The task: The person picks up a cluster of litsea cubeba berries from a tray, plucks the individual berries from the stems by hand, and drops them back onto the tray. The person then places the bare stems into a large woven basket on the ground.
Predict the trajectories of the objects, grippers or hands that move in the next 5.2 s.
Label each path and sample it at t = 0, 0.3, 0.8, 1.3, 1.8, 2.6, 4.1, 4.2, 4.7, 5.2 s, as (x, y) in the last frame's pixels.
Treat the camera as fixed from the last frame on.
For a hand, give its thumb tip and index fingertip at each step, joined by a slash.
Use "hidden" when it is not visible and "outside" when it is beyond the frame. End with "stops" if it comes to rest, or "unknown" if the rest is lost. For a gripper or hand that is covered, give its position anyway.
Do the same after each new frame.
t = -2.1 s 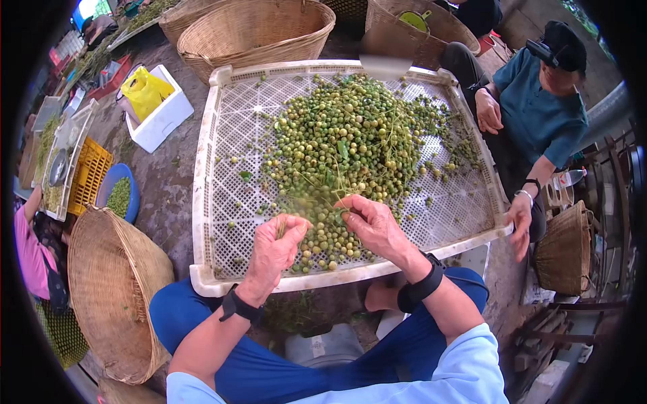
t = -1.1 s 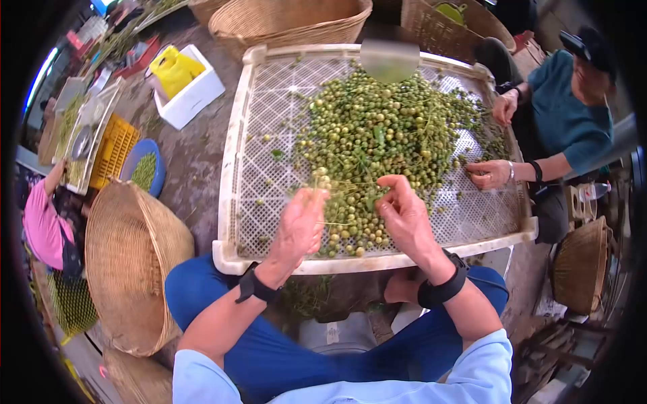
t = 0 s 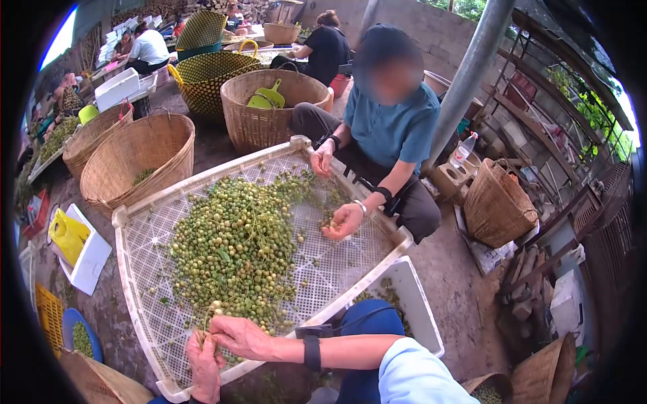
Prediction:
bunch of bare green stems: (203, 338) (205, 340) (194, 331) (201, 340) (202, 345) (214, 364) (203, 360) (193, 358) (196, 353) (177, 349)
sprig of pale green berries: (214, 309) (212, 313) (218, 318) (219, 313) (224, 309) (223, 314) (220, 324) (224, 318) (219, 354) (205, 359)
left hand: (208, 334)/(209, 340) (212, 336)/(213, 342) (205, 336)/(215, 343) (198, 330)/(212, 347) (200, 336)/(210, 354) (202, 342)/(212, 359) (191, 336)/(200, 356) (182, 335)/(189, 355) (188, 336)/(202, 353) (168, 337)/(181, 351)
right hand: (217, 336)/(217, 331) (224, 341)/(221, 335) (227, 302)/(217, 307) (225, 305)/(222, 309) (238, 292)/(234, 306) (226, 302)/(223, 305) (220, 314)/(221, 320) (223, 308)/(222, 314) (214, 341)/(214, 349) (201, 354)/(208, 359)

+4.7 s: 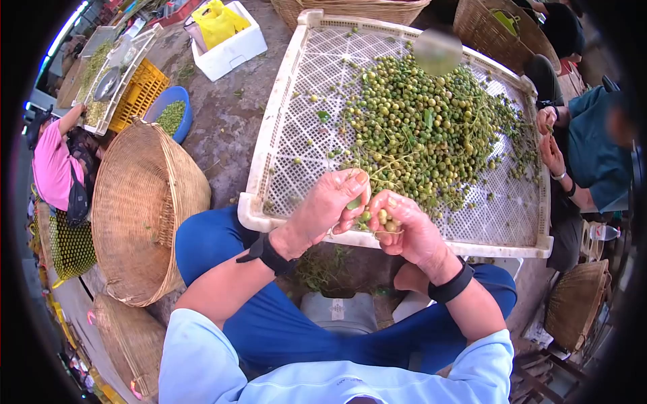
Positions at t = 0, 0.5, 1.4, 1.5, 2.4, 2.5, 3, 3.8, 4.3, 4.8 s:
bunch of bare green stems: (355, 200) (328, 178) (295, 146) (316, 155) (355, 175) (359, 183) (358, 187) (353, 187) (345, 184) (268, 142)
sprig of pale green berries: (384, 219) (358, 212) hidden hidden hidden hidden hidden hidden hidden hidden
small berry sprig: hidden hidden hidden (388, 161) (387, 192) (387, 198) (386, 198) (385, 191) (385, 206) hidden
left hand: (364, 174)/(362, 204) (328, 158)/(332, 184) (314, 141)/(321, 147) (330, 149)/(340, 156) (373, 182)/(376, 191) (378, 189)/(381, 198) (376, 195)/(379, 195) (376, 192)/(374, 194) (364, 191)/(366, 191) (282, 132)/(290, 139)
right hand: (390, 200)/(379, 209) (360, 205)/(359, 215) (391, 163)/(394, 160) (399, 162)/(401, 161) (400, 185)/(394, 191) (396, 189)/(392, 193) (392, 192)/(389, 190) (398, 206)/(396, 181) (389, 204)/(384, 217) (383, 185)/(389, 166)

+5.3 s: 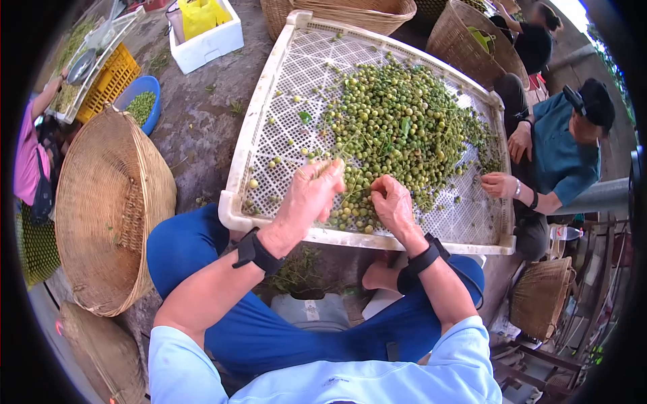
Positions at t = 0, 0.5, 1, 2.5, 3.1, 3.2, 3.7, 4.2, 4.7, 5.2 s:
bunch of bare green stems: (323, 168) (341, 179) (348, 183) (331, 174) (317, 164) (308, 156) (292, 147) (330, 171) (336, 178) (333, 177)
small berry sprig: (372, 190) (359, 200) (369, 194) (382, 207) (396, 200) (376, 189) hidden hidden hidden hidden
left hand: (340, 164)/(338, 187) (363, 180)/(361, 184) (366, 187)/(362, 193) (350, 174)/(351, 177) (334, 164)/(337, 165) (325, 154)/(329, 154) (318, 145)/(309, 156) (354, 171)/(349, 182) (359, 178)/(358, 179) (355, 182)/(356, 178)
right hand: (377, 192)/(377, 187) (367, 201)/(367, 196) (373, 192)/(369, 193) (384, 206)/(378, 201) (399, 199)/(388, 202) (384, 191)/(377, 190) (359, 200)/(351, 190) (366, 192)/(371, 182) (365, 198)/(368, 190) (372, 199)/(370, 196)

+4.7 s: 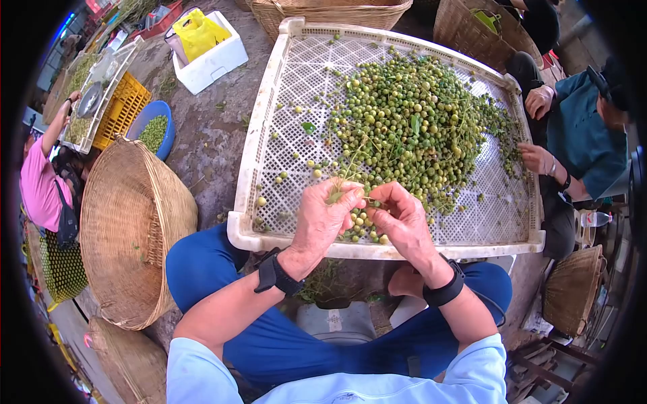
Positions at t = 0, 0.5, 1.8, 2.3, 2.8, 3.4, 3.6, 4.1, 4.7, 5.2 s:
bunch of bare green stems: (336, 192) (332, 191) (327, 191) (324, 186) (339, 198) (343, 210) (333, 220) (254, 182) (330, 192) (352, 208)
small berry sprig: (370, 201) (371, 212) (366, 209) (378, 231) (376, 230) (365, 235) (352, 241) hidden hidden hidden
left hand: (360, 190)/(360, 191) (356, 195)/(357, 190) (352, 196)/(351, 192) (349, 194)/(348, 189) (359, 214)/(361, 210) (361, 226)/(355, 220) (350, 234)/(344, 229) (261, 182)/(265, 178) (340, 204)/(346, 208) (373, 205)/(364, 218)
right hand: (370, 210)/(373, 201) (375, 212)/(374, 209) (371, 211)/(368, 220) (380, 231)/(369, 235) (377, 229)/(382, 238) (374, 225)/(375, 246) (352, 240)/(357, 249) (351, 202)/(347, 189) (375, 198)/(376, 197) (379, 235)/(379, 224)

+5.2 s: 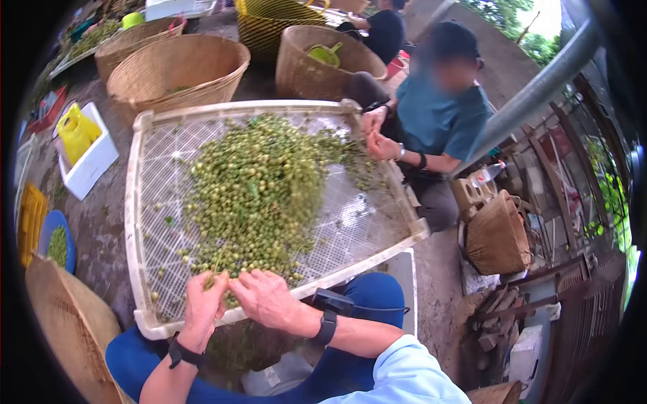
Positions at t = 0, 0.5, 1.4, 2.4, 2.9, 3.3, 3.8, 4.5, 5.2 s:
bunch of bare green stems: (211, 281) (213, 297) (111, 276) (206, 279) (216, 288) (203, 283) (172, 270) (199, 275) (190, 266)
left hand: (226, 273)/(224, 285) (225, 287)/(228, 300) (111, 259)/(118, 266) (225, 281)/(225, 283) (233, 289)/(228, 291) (219, 276)/(222, 280) (180, 263)/(183, 255) (215, 273)/(218, 271) (198, 260)/(209, 274)
right hand: (243, 294)/(237, 286) (242, 299)/(231, 289) (202, 251)/(202, 249) (231, 263)/(232, 271) (238, 270)/(238, 274) (211, 294)/(205, 290) (229, 274)/(236, 269) (214, 287)/(216, 283) (250, 217)/(245, 222)

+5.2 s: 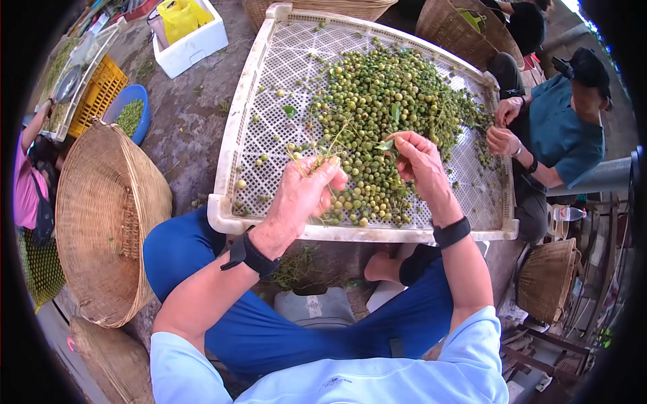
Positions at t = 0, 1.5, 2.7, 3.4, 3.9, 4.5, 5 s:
bunch of bare green stems: (319, 164) (328, 177) (336, 200) (283, 150) (315, 162) (345, 174) (348, 186)
berry sprig with leaf: (386, 144) (353, 192) (364, 190) hidden hidden hidden hidden
left hand: (335, 160)/(340, 180) (345, 174)/(341, 183) (360, 198)/(350, 215) (304, 137)/(302, 161) (342, 167)/(345, 167) (369, 180)/(368, 181) (363, 194)/(362, 197)
right hand: (400, 139)/(390, 141) (379, 182)/(373, 174) (377, 195)/(368, 183) (364, 176)/(362, 163) (369, 176)/(369, 177) (380, 173)/(375, 174) (372, 184)/(367, 187)

